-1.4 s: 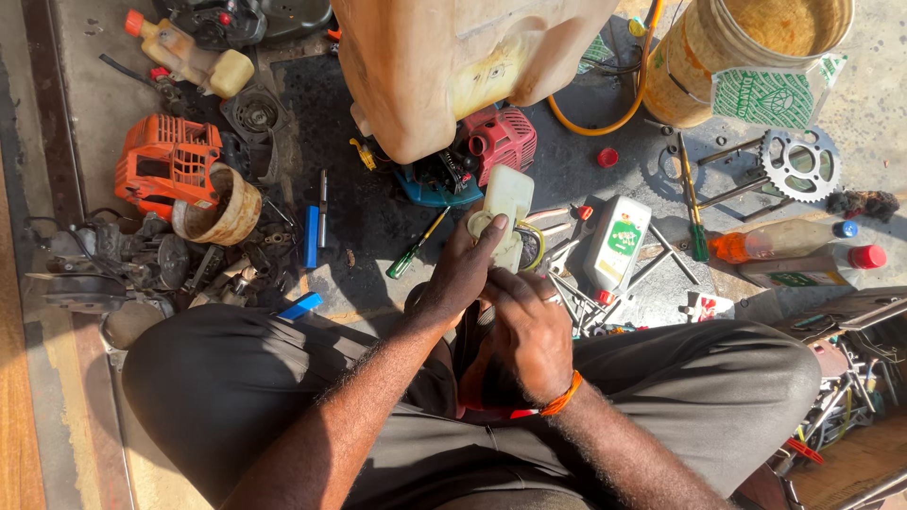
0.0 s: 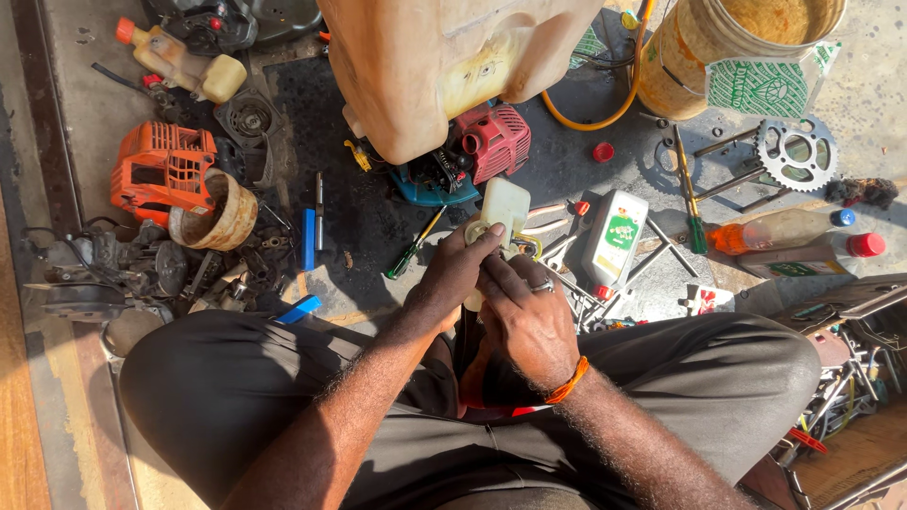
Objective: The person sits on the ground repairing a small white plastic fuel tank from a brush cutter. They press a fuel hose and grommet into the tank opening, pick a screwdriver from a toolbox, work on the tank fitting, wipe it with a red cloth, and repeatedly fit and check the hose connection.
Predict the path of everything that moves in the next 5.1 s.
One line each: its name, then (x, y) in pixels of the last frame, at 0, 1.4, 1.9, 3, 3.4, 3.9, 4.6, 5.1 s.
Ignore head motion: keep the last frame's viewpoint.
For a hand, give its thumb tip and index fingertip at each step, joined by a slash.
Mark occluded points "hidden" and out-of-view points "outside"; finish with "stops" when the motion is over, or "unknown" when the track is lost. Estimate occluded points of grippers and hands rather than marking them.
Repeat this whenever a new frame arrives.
white plastic fuel tank with hoses: (499, 227) (505, 237) (502, 230) (501, 246) (489, 237) (481, 234) (472, 236) (469, 235)
small dark wad of cleaning rag: hidden (508, 255) (498, 259) (545, 266) (513, 269) (506, 268) (537, 262) (473, 291)
left hand: (494, 229)/(505, 226) (484, 217)/(490, 221) (485, 213)/(487, 215) (474, 215)/(486, 223) (452, 207)/(468, 209) (441, 205)/(459, 208) (426, 202)/(442, 206) (411, 198)/(441, 209)
right hand: (493, 305)/(481, 271) (504, 296)/(505, 271) (495, 305)/(490, 274) (553, 298)/(548, 283) (518, 311)/(518, 278) (505, 309)/(504, 283) (529, 288)/(532, 265) (476, 340)/(469, 310)

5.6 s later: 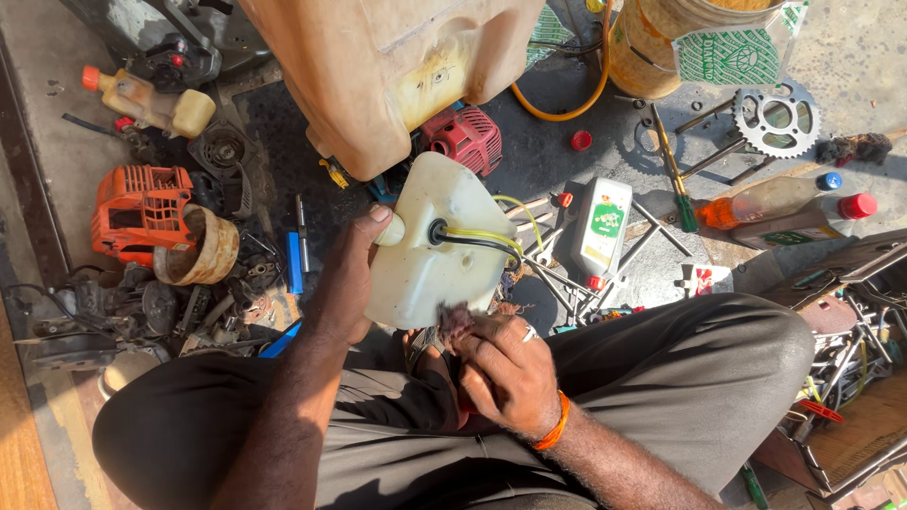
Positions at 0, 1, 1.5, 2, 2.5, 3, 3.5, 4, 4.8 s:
white plastic fuel tank with hoses: (441, 244) (440, 250) (444, 249) (444, 253) (443, 252) (455, 254) (455, 259) (480, 249) (575, 250)
small dark wad of cleaning rag: (455, 320) (486, 307) (493, 302) (488, 306) (488, 306) (515, 275) (500, 270) hidden hidden
left hand: (381, 211)/(415, 215) (395, 244)/(426, 214) (396, 227)/(427, 216) (408, 244)/(435, 221) (405, 246)/(430, 221) (411, 222)/(436, 227) (417, 225)/(438, 231) (464, 226)/(432, 199) (478, 274)/(475, 185)
right hand: (471, 360)/(462, 338) (497, 332)/(494, 316) (500, 327)/(500, 311) (496, 328)/(495, 313) (495, 329)/(493, 314) (508, 304)/(520, 269) (510, 292)/(503, 260) (466, 328)/(528, 246) (627, 303)/(624, 229)

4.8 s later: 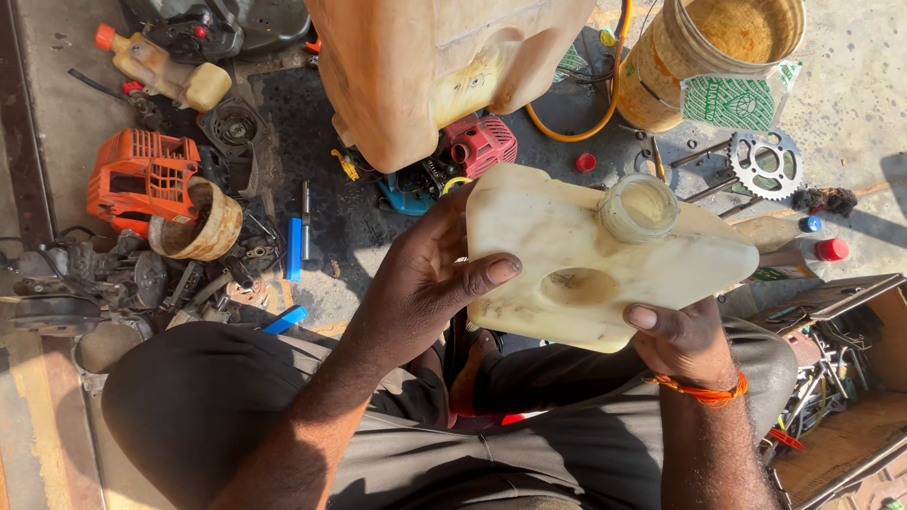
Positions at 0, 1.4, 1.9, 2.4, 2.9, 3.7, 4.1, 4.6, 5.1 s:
white plastic fuel tank with hoses: (595, 258) (543, 231) (504, 208) (504, 210) (501, 204) (495, 201) (497, 206) (520, 217) (510, 211)
small dark wad of cleaning rag: hidden hidden (525, 223) (511, 242) (505, 239) (506, 234) (500, 242) (524, 217) (534, 227)
left hand: (513, 268)/(511, 185) (515, 257)/(482, 202) (501, 236)/(460, 196) (501, 244)/(454, 198) (497, 239)/(455, 199) (488, 236)/(449, 200) (487, 238)/(450, 199) (513, 250)/(478, 210) (505, 251)/(466, 205)
right hand: (635, 314)/(634, 246) (621, 240)/(595, 213) (535, 261)/(515, 227) (503, 301)/(502, 243) (494, 304)/(484, 245) (560, 263)/(508, 214) (483, 298)/(494, 241) (528, 243)/(540, 219) (550, 220)/(554, 202)

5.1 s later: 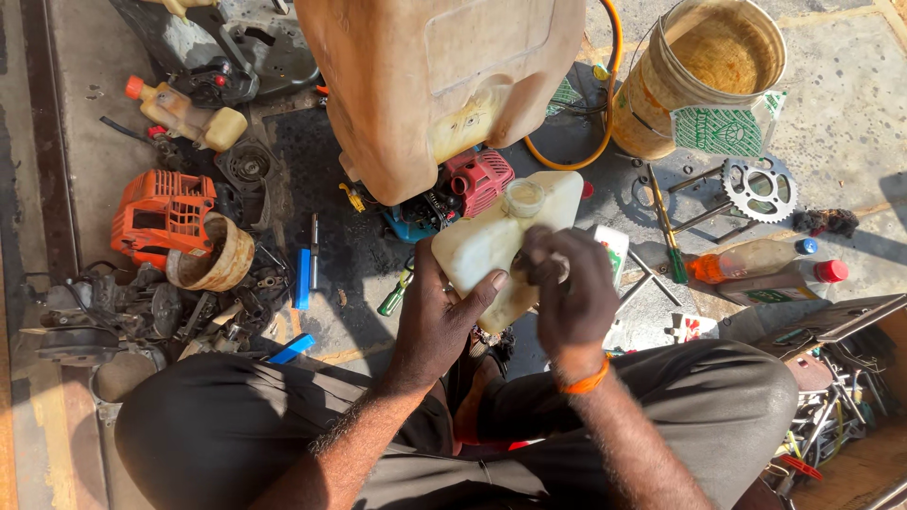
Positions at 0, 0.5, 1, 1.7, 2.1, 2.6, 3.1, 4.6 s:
white plastic fuel tank with hoses: (506, 241) (511, 248) (512, 256) (508, 233) (518, 236) (522, 231) (515, 233) (500, 227)
small dark wad of cleaning rag: (529, 255) (590, 191) (566, 229) (510, 255) (495, 266) (493, 260) (543, 228) (536, 259)
left hand: (502, 279)/(465, 235) (504, 283)/(466, 231) (513, 291)/(475, 236) (496, 274)/(465, 236) (505, 282)/(474, 237) (514, 294)/(478, 232) (511, 287)/(475, 235) (493, 268)/(457, 231)
right hand: (544, 249)/(547, 231) (587, 209)/(611, 187) (571, 215)/(567, 199) (518, 279)/(512, 257) (502, 288)/(502, 270) (501, 268)/(507, 248) (544, 240)/(550, 229) (531, 267)/(533, 261)

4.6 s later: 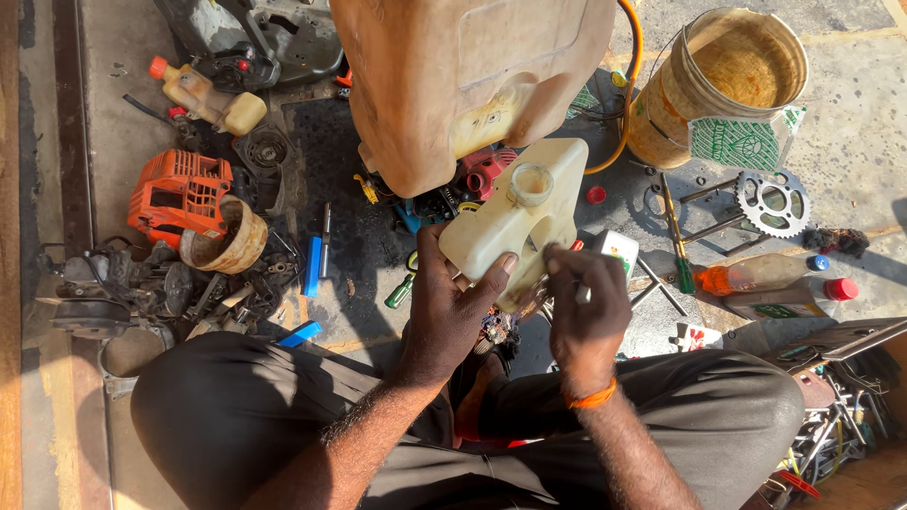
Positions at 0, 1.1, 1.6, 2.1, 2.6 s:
white plastic fuel tank with hoses: (517, 224) (520, 234) (499, 225) stops
small dark wad of cleaning rag: (550, 258) (563, 206) (506, 293) (540, 290) (565, 236)
left hand: (508, 263)/(473, 225) (509, 266)/(478, 234) (483, 253)/(454, 219) (476, 254)/(454, 218) (478, 253)/(460, 209)
right hand: (545, 266)/(547, 260) (566, 229)/(572, 216) (511, 301)/(509, 279) (554, 314)/(537, 268) (568, 249)/(584, 221)

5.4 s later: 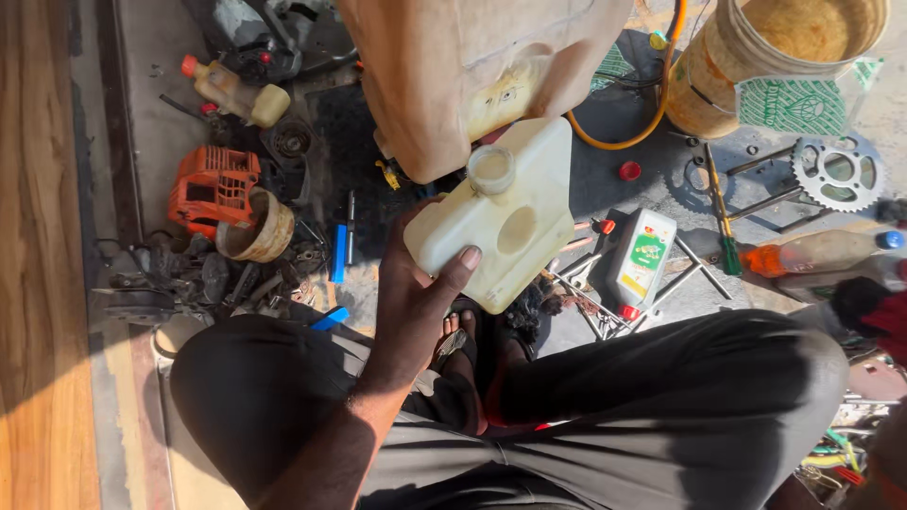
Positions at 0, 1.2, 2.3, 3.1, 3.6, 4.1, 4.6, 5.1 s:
white plastic fuel tank with hoses: (499, 213) (636, 294) (607, 282) (609, 273) (592, 296) (580, 249) (558, 264) (554, 274)
red and yellow cloth: (872, 312) (621, 367) (612, 340) (582, 316) (655, 279) (564, 330) (656, 314) (580, 369)
left hand: (472, 256)/(447, 205) (616, 341)/(596, 277) (583, 302)/(559, 256) (560, 282)/(558, 252) (582, 308)/(567, 264) (539, 266)/(532, 233) (497, 272)/(501, 222) (439, 237)/(423, 184)
right hand: (845, 326)/(883, 301) (655, 383)/(634, 324) (583, 375)/(601, 344) (570, 349)/(575, 318) (665, 286)/(689, 251) (569, 354)/(583, 312) (669, 310)/(657, 284) (568, 337)/(577, 298)

